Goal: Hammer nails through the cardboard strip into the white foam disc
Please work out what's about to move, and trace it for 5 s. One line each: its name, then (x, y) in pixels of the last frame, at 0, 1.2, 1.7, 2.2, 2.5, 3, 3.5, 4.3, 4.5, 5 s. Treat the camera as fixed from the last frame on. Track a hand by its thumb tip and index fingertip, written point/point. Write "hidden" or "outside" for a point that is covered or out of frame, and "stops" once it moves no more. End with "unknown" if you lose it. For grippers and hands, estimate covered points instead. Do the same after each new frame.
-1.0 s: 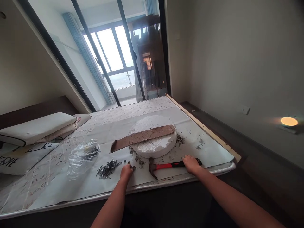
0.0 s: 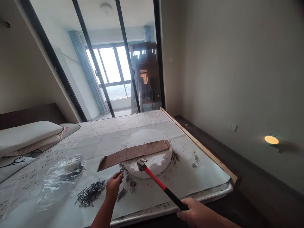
claw hammer with red and black handle: (162, 186) hidden (158, 149) (155, 145) (155, 144) (154, 152) (155, 144) (155, 148) (155, 152) (156, 152)
small metal nail: (122, 171) (146, 149) stops
left hand: (125, 171)/(125, 170) (146, 148)/(147, 148) (146, 150)/(147, 152) (147, 150)/(147, 152) (147, 150)/(147, 152) (146, 150)/(147, 153) (146, 150)/(146, 153) (145, 150)/(146, 153) (145, 151)/(146, 153) (140, 148)/(142, 148)

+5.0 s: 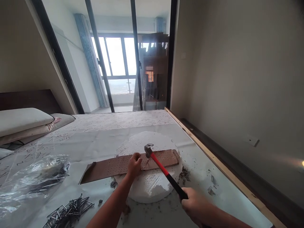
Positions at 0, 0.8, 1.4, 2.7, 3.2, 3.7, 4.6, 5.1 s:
claw hammer with red and black handle: (166, 173) (181, 219) (195, 223) hidden hidden (182, 179) (169, 165) (168, 175)
right hand: (183, 205)/(181, 201) outside outside unknown

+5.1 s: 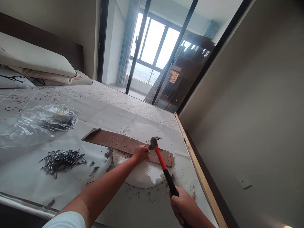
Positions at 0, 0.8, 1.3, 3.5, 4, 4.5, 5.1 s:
claw hammer with red and black handle: (164, 168) (164, 170) (166, 194) hidden hidden hidden (176, 162)
left hand: (150, 153)/(148, 156) (120, 179)/(124, 179) (91, 188)/(89, 194) (153, 149)/(150, 152) (152, 152)/(149, 154) stops
right hand: (173, 202)/(174, 197) (164, 204)/(166, 202) outside unknown

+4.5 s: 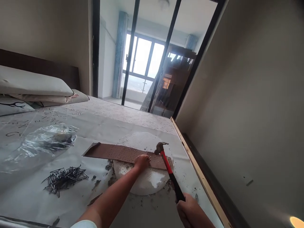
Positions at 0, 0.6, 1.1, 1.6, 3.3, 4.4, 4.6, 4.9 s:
claw hammer with red and black handle: hidden (169, 164) (169, 164) hidden (177, 201) (161, 182) (161, 180) (165, 185)
left hand: (150, 159)/(149, 162) (150, 160)/(148, 163) (149, 160)/(150, 159) (134, 167)/(139, 171) (101, 192)/(97, 199) (139, 169)/(142, 162) (139, 171)/(142, 162) (135, 167)/(138, 160)

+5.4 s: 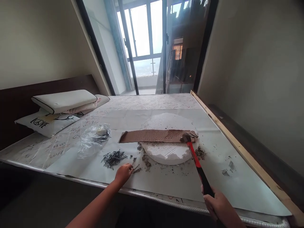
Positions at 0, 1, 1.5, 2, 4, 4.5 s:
claw hammer with red and black handle: (198, 165) (203, 160) hidden hidden (195, 170) (202, 175)
left hand: (133, 168)/(133, 170) (172, 132)/(172, 135) (171, 132)/(172, 134) (171, 134)/(172, 135) (141, 174)/(144, 174) (136, 170)/(137, 171)
right hand: (203, 194)/(202, 195) (207, 189)/(207, 188) unknown

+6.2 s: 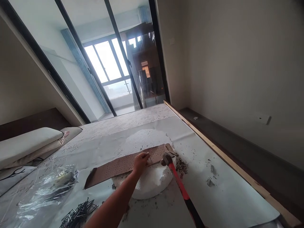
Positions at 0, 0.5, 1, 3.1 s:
left hand: (150, 155)/(150, 157) (151, 157)/(151, 159) (150, 160)/(151, 162) outside

